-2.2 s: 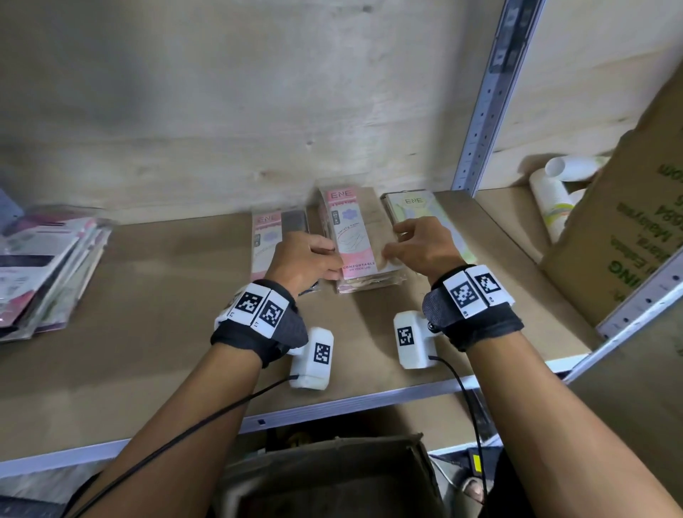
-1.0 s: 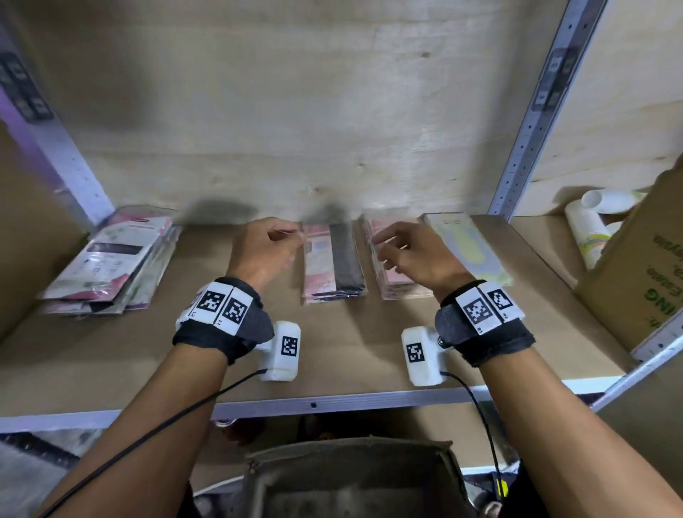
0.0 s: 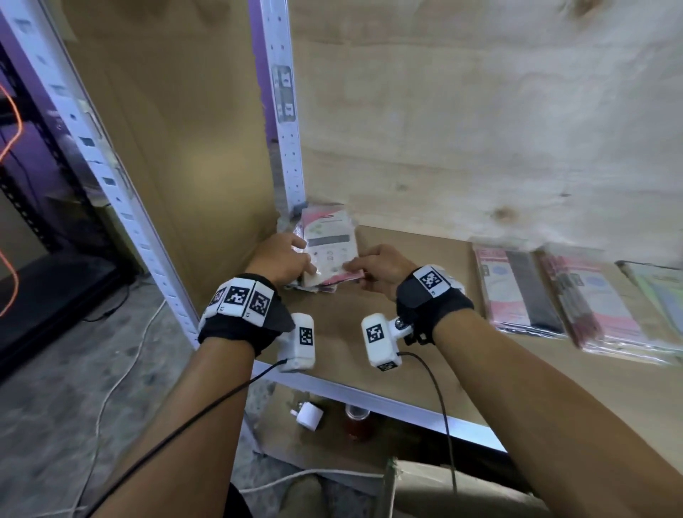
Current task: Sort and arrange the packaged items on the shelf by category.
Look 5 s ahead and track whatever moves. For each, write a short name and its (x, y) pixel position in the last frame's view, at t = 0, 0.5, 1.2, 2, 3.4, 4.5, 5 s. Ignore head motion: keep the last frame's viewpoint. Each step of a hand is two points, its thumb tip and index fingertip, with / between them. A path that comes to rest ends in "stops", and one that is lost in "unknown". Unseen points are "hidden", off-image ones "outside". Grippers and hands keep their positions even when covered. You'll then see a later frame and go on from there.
pink-label black stocking packet: (329, 245) (388, 251) (510, 295) (504, 315) (541, 271) (533, 286) (538, 285)
left hand: (314, 267)/(306, 248) (384, 215)/(371, 235) (491, 271)/(495, 275) (459, 227)/(436, 263) (543, 319)/(527, 322) (515, 306)/(495, 302) (516, 308)/(499, 304)
right hand: (346, 270)/(347, 266) (431, 279)/(425, 264) (567, 308)/(549, 296) (565, 323)/(554, 319) (565, 316)/(563, 298) (553, 308)/(554, 291) (559, 318)/(550, 307)

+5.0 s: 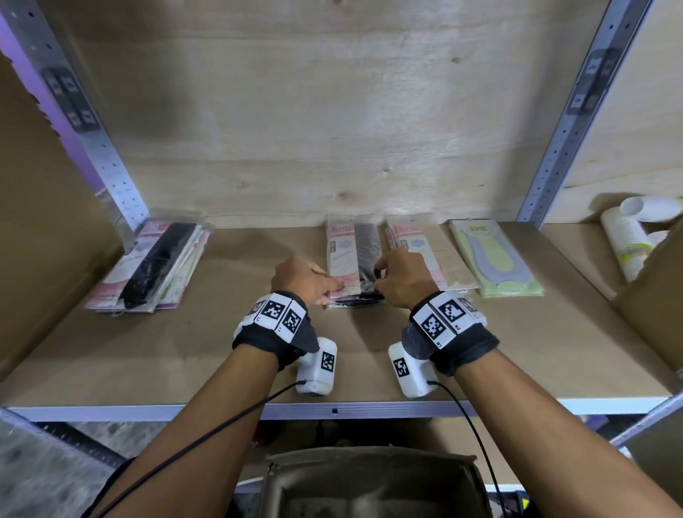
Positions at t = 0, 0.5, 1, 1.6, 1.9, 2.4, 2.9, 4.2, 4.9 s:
pink-label black stocking packet: (354, 258) (335, 254) (335, 254) (335, 254) (335, 254) (335, 254) (335, 254) (335, 254) hidden
pink-label black stocking packet: (144, 264) (144, 264) (139, 262) (145, 267) (176, 280) (266, 276) (320, 251) (351, 226) (354, 253)
left hand: (347, 283)/(332, 282) (258, 238)/(251, 252) (126, 266)/(120, 282) (123, 282)/(125, 287) (141, 261)/(142, 277) (186, 222)/(198, 245) (248, 202)/(261, 228) (331, 259)/(335, 246) (337, 273)/(330, 264)
right hand: (383, 283)/(379, 275) (343, 260)/(339, 254) (198, 275)/(195, 265) (173, 286)/(177, 278) (218, 283)/(206, 276) (327, 275)/(309, 263) (384, 253)/(369, 237) (377, 257)/(386, 244) (375, 270)/(385, 254)

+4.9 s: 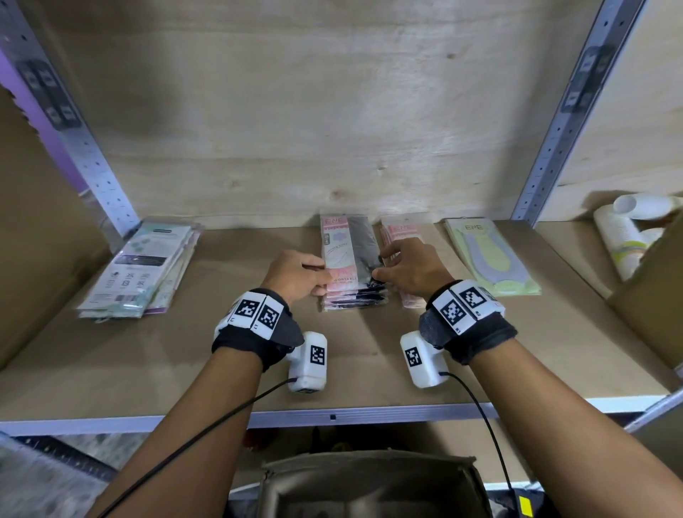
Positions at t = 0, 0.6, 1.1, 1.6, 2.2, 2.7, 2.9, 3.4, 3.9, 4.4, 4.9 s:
blue-label fishnet stocking packet: (138, 267) (138, 267) (138, 267) (138, 267) (138, 267) (138, 267) (138, 267) (140, 260) (133, 270) (175, 283) (228, 267)
left hand: (333, 274)/(325, 265) (334, 270)/(318, 257) (410, 231)/(401, 226) (455, 245)/(420, 238) (466, 249)/(419, 236) (429, 240)/(429, 234) (321, 221)/(329, 225) (134, 258)/(137, 260) (107, 288)/(108, 289) (130, 255)/(143, 285) (187, 242)/(193, 246)
right hand: (372, 271)/(382, 255) (373, 263)/(383, 252) (461, 242)/(457, 238) (468, 274)/(465, 271) (467, 275)/(467, 271) (470, 255)/(467, 253) (437, 251)/(435, 253) (246, 281)/(247, 284) (164, 297)/(166, 285) (205, 288)/(203, 285) (249, 313)/(242, 270)

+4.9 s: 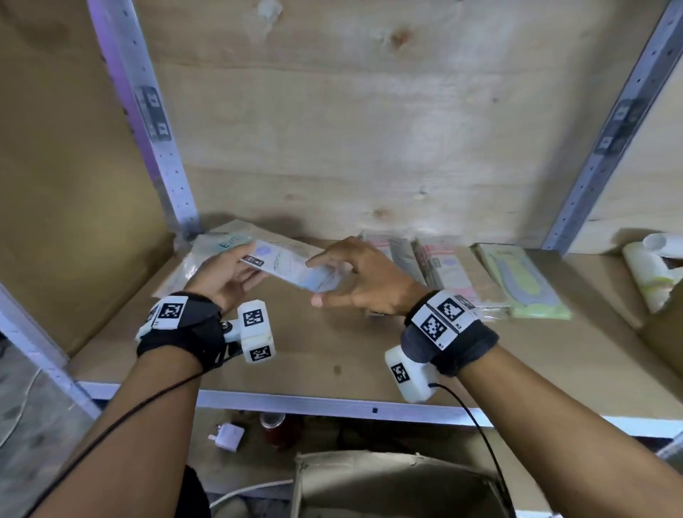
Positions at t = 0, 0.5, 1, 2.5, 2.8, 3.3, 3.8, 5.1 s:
blue-label fishnet stocking packet: (293, 266) (378, 289) (391, 314) (289, 308) (292, 302) (307, 276) (307, 276) (306, 266)
green ENE foot-sock packet: (208, 254) (208, 254) (208, 254) (208, 254) (208, 254) (208, 254) (208, 254) (208, 272)
left hand: (257, 243)/(260, 247) (350, 250)/(353, 249) (339, 230)/(333, 256) (279, 318)/(262, 319) (283, 318)/(281, 319) (302, 290)/(295, 282) (302, 290)/(286, 274) (194, 287)/(187, 281)
right hand: (315, 305)/(308, 269) (399, 292)/(393, 271) (413, 311)/(398, 282) (310, 328)/(326, 305) (305, 325)/(319, 300) (311, 302)/(324, 278) (312, 301)/(323, 282) (234, 294)/(239, 286)

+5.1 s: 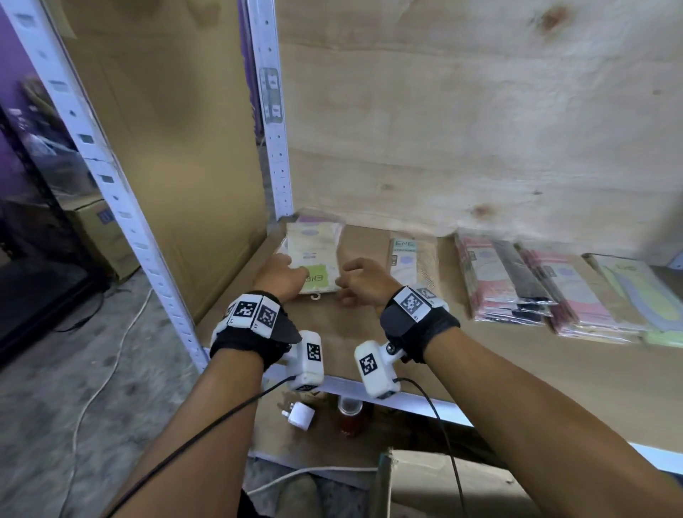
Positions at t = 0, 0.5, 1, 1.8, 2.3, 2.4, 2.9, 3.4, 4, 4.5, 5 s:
green ENE foot-sock packet: (313, 256) (337, 258) (395, 239) (409, 294) (408, 303) (406, 304) (424, 260) (417, 254) (419, 261) (419, 270) (420, 271)
left hand: (302, 270)/(291, 262) (312, 279)/(311, 253) (363, 251)/(339, 268) (364, 220)/(367, 235) (362, 243)/(362, 246) (360, 245)/(364, 250) (397, 274)/(389, 279) (381, 273)/(382, 268) (380, 292)/(382, 276) (388, 298)/(387, 281) (387, 296)/(386, 282)
right hand: (342, 281)/(342, 273) (369, 256)/(365, 253) (425, 210)/(425, 229) (422, 288)/(422, 294) (427, 294)/(420, 289) (426, 293)/(418, 279) (435, 263)/(428, 261) (423, 269)/(425, 270) (440, 280)/(442, 279) (439, 286)/(441, 279) (440, 292)/(446, 283)

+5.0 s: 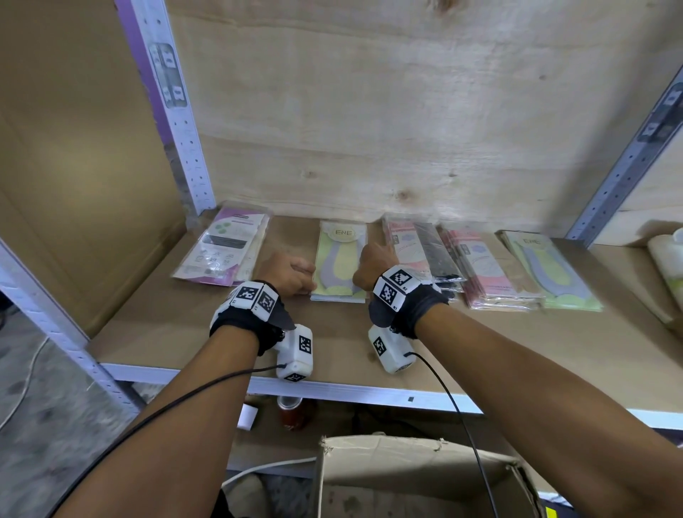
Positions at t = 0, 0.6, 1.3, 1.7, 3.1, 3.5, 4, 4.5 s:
green ENE foot-sock packet: (340, 258) (334, 282) stops
purple-label beige stocking packet: (223, 244) (206, 245) (216, 251) (232, 234) (393, 274) (513, 280) (598, 284) (604, 272)
left hand: (312, 287)/(312, 272) (194, 263)/(193, 255) (227, 263)/(228, 270) (221, 195)/(246, 222) (273, 202)/(283, 213) (351, 202)/(348, 226) (419, 217)/(409, 242) (456, 217)/(462, 247)
right hand: (365, 278)/(368, 269) (275, 262)/(270, 259) (281, 262)/(283, 257) (306, 246)/(298, 238) (395, 273)/(384, 255) (469, 281)/(456, 261) (528, 293)/(514, 276) (565, 281)/(557, 266)

